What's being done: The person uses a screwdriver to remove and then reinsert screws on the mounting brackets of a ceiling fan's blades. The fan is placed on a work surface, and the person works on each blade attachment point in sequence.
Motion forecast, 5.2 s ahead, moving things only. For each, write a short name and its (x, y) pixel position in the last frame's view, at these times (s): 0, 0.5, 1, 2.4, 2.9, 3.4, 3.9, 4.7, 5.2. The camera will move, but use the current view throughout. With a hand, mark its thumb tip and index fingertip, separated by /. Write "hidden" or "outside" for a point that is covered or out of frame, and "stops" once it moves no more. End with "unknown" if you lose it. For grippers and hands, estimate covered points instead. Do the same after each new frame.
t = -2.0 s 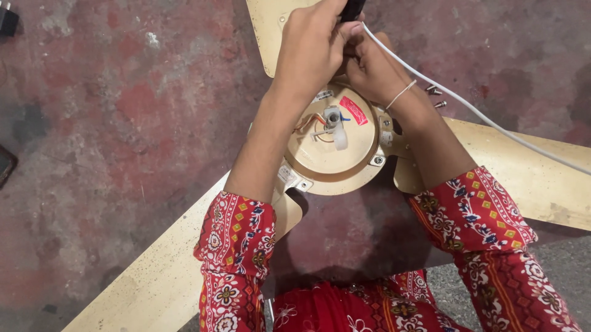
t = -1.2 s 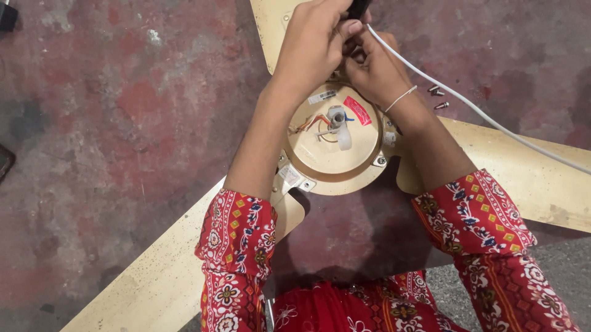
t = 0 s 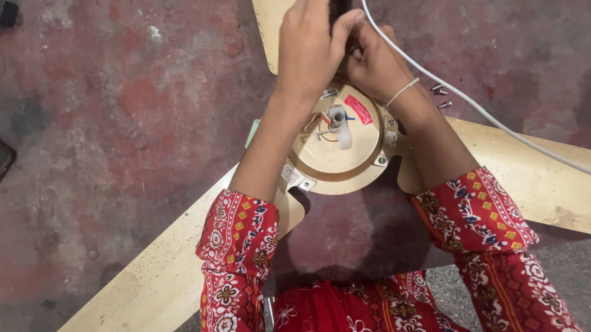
black-handled screwdriver: (339, 13) (366, 16) (353, 14) (358, 17) (364, 16) (351, 18) (352, 19) (348, 20) (394, 105)
left hand: (359, 11)/outside (374, 27)/outside (370, 16)/(348, 1) (375, 22)/outside (371, 25)/outside (372, 19)/(350, 1) (370, 22)/outside (377, 17)/(357, 3) (423, 106)/(415, 69)
right hand: (336, 53)/(338, 38) (344, 55)/(353, 54) (340, 56)/(346, 50) (335, 65)/(347, 52) (334, 64)/(341, 43) (356, 56)/(347, 58) (347, 54)/(344, 52) (357, 53)/(349, 46) (393, 128)/(394, 123)

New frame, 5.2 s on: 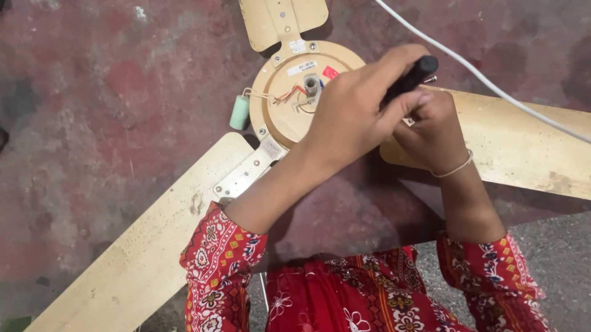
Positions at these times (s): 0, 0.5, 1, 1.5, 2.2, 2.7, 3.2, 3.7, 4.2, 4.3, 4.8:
black-handled screwdriver: (395, 90) (393, 102) (389, 92) (395, 108) (407, 111) (393, 111) (393, 117) (395, 113) (407, 118) (412, 120) (408, 112)
left hand: (429, 95)/(423, 52) (418, 114)/(413, 73) (401, 106)/(400, 67) (405, 124)/(406, 88) (418, 124)/(439, 76) (408, 127)/(422, 88) (403, 136)/(418, 95) (397, 122)/(426, 79) (396, 129)/(434, 92) (394, 125)/(440, 94) (398, 120)/(431, 82)
right hand: (392, 115)/(393, 109) (390, 121)/(392, 120) (379, 123)/(379, 116) (382, 124)/(388, 122) (390, 136)/(387, 119) (378, 136)/(384, 132) (380, 139)/(376, 128) (384, 135)/(382, 126) (383, 129)/(379, 116) (389, 135)/(382, 120) (382, 136)/(382, 122)

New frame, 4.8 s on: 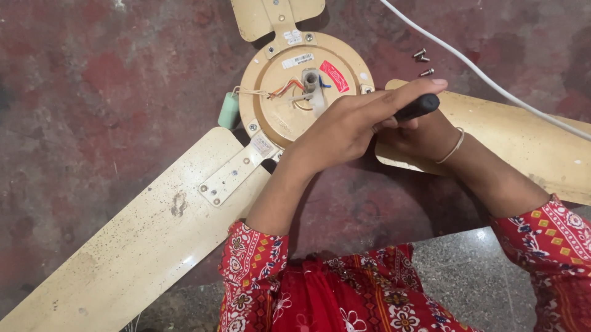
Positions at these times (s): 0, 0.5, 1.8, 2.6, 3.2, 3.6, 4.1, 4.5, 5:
black-handled screwdriver: (401, 113) (390, 112) (393, 110) (393, 110) (394, 120) (385, 104) (387, 109) (383, 114) (386, 109)
left hand: (392, 123)/(425, 86) (405, 129)/(414, 93) (417, 127)/(394, 100) (408, 131)/(389, 105) (420, 131)/(388, 110) (405, 115)/(380, 97) (405, 124)/(388, 103) (412, 120)/(384, 106) (402, 124)/(381, 107)
right hand: (375, 136)/(375, 122) (374, 135)/(368, 114) (372, 138)/(365, 122) (376, 133)/(358, 110) (370, 143)/(367, 123) (378, 125)/(363, 106) (375, 135)/(362, 113) (370, 132)/(358, 113) (377, 124)/(369, 112)

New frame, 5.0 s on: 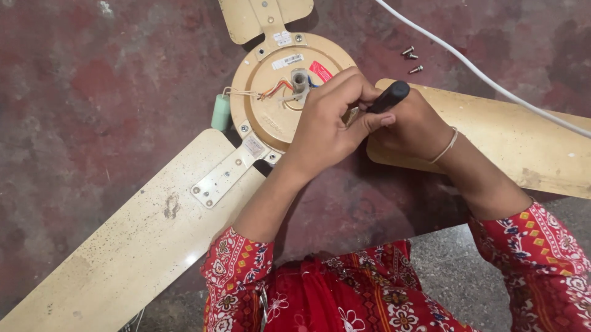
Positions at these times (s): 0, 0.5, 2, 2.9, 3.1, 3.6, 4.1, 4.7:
black-handled screwdriver: (379, 106) (377, 107) (383, 100) (374, 94) (372, 96) (403, 59) (406, 66) (410, 67)
left hand: (394, 120)/(374, 104) (399, 121)/(372, 101) (390, 114)/(389, 90) (386, 110)/(370, 86) (386, 105)/(375, 80) (351, 98)/(361, 81) (345, 107)/(360, 90) (344, 106)/(354, 87)
right hand: (370, 121)/(362, 109) (368, 130)/(362, 120) (374, 122)/(373, 120) (361, 121)/(364, 106) (366, 116)/(368, 104) (390, 75)/(387, 77) (395, 76)/(390, 77) (394, 77)/(391, 70)

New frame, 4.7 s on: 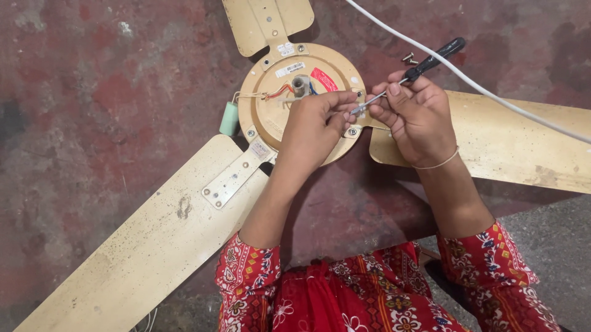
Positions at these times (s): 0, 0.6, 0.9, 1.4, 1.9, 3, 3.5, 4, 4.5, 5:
black-handled screwdriver: (410, 75) (410, 76) (411, 75) (418, 95) (404, 95) (381, 101) (382, 107) (379, 111) (378, 108) (371, 110)
left hand: (344, 115)/(354, 96) (346, 113)/(354, 96) (349, 109)/(353, 95) (338, 105)/(350, 87) (362, 105)/(360, 76) (376, 109)/(386, 86) (387, 122)/(380, 97) (390, 122)/(375, 100) (393, 122)/(377, 87) (389, 118)/(369, 97)
right hand: (395, 85)/(391, 78) (395, 85)/(392, 79) (394, 85)/(390, 79) (386, 103)/(402, 92) (372, 111)/(391, 92) (367, 122)/(372, 110) (373, 129)/(366, 108) (375, 126)/(367, 117) (365, 120)/(363, 109) (369, 128)/(369, 115)

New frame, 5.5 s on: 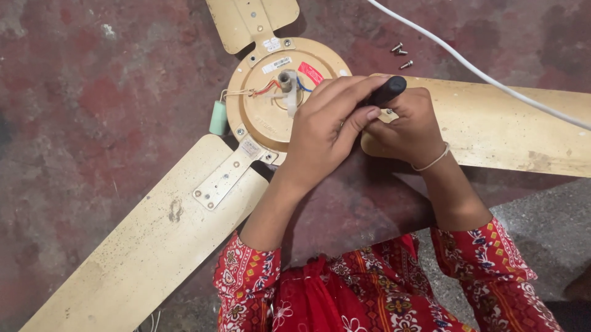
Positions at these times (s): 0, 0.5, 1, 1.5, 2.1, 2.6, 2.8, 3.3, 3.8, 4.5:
black-handled screwdriver: (379, 97) (373, 95) (372, 101) (376, 105) (382, 96) (361, 105) (364, 106) (366, 119) (365, 110) (373, 109)
left hand: (377, 108)/(378, 79) (382, 112)/(375, 82) (389, 118)/(378, 82) (375, 116)/(383, 88) (365, 106)/(387, 74) (369, 122)/(358, 87) (366, 124)/(362, 93) (354, 123)/(363, 111) (355, 119)/(354, 101) (362, 122)/(360, 101)
right hand: (361, 114)/(362, 102) (365, 117)/(364, 112) (358, 125)/(358, 118) (366, 118)/(362, 105) (355, 118)/(363, 110) (360, 123)/(355, 110) (362, 115)/(362, 107) (386, 132)/(375, 80) (382, 111)/(380, 86) (378, 124)/(380, 77)

